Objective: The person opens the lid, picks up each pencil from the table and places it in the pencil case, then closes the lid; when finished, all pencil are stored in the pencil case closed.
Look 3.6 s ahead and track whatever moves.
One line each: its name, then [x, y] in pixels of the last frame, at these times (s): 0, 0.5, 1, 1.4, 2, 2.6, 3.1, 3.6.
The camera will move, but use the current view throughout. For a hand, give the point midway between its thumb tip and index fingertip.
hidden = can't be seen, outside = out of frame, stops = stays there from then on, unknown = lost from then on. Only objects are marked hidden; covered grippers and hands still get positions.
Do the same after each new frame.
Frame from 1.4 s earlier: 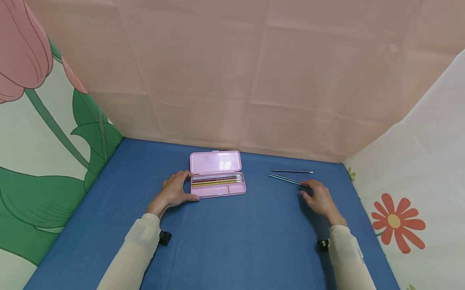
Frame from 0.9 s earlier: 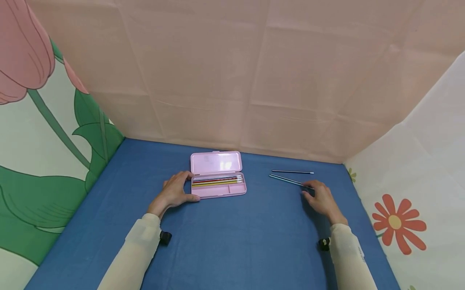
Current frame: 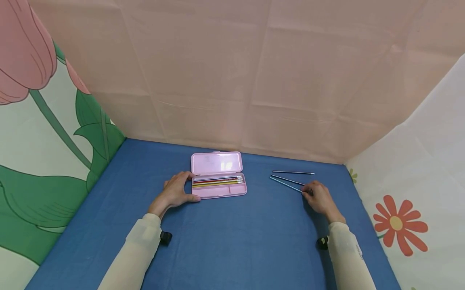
light blue pencil: [291, 186] [290, 187] [281, 184] [268, 181] [246, 177] [225, 177] [217, 178] [217, 180]
right hand: [299, 192] [299, 192] [291, 188] [277, 184] [257, 179] [238, 178] [227, 177] [225, 178]

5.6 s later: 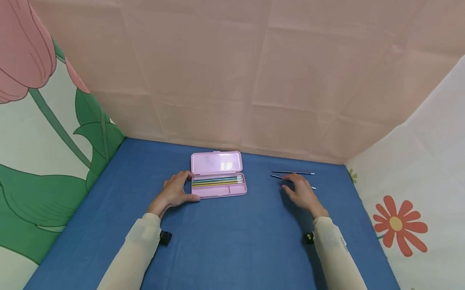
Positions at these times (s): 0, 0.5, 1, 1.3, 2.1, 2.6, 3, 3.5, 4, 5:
dark blue pencil: [294, 182] [294, 182] [294, 182] [293, 184] [291, 184] [278, 180] [264, 178] [245, 177] [224, 178] [216, 178]
right hand: [279, 182] [297, 184] [300, 185] [300, 189] [299, 189] [287, 184] [273, 181] [255, 178] [238, 177] [224, 176]

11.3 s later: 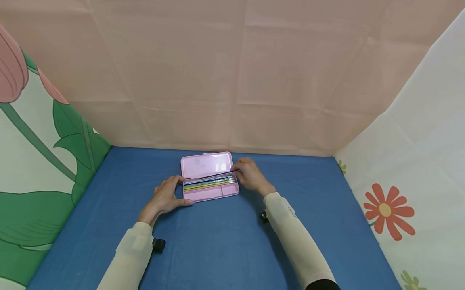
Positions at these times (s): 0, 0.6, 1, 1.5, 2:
dark purple pencil: [219, 174] [207, 177] stops
right hand: [230, 172] [215, 174] [214, 174] [215, 175] [224, 161]

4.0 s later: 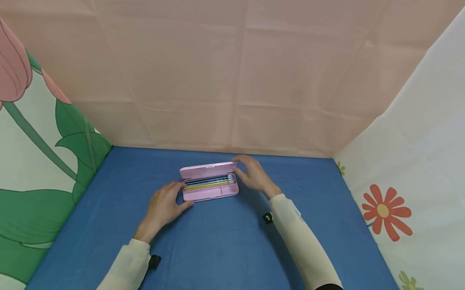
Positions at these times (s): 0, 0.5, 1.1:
left hand: [185, 194] [191, 184] [195, 184]
right hand: [229, 165] [229, 178] [223, 181]

